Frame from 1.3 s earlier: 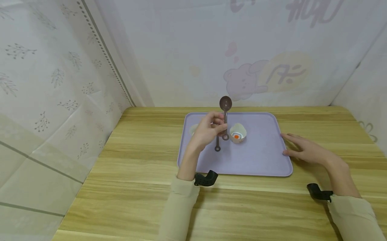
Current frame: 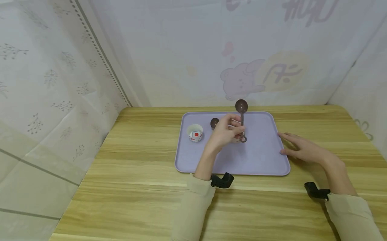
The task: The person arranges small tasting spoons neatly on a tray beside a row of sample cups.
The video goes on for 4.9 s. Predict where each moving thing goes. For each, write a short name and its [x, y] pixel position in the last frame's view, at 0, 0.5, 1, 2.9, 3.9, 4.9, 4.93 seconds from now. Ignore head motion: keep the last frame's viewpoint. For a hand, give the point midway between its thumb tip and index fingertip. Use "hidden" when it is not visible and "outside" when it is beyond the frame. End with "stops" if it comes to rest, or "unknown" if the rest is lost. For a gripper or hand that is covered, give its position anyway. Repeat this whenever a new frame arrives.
dark brown measuring spoon: [242, 119] [247, 120] [250, 121] [259, 130] [260, 134] [260, 137] [260, 137]
left hand: [240, 125] [244, 125] [248, 127] [257, 135] [258, 138] stops

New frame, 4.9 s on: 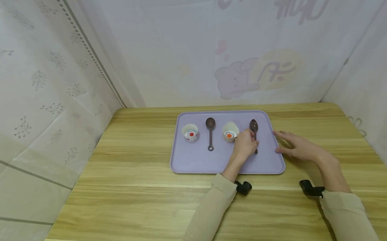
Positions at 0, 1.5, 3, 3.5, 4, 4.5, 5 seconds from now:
left hand: [252, 139] [251, 139] [260, 135] [258, 133] [256, 131] [253, 129] [240, 128]
right hand: [270, 141] [270, 141] [269, 134] [269, 130] stops

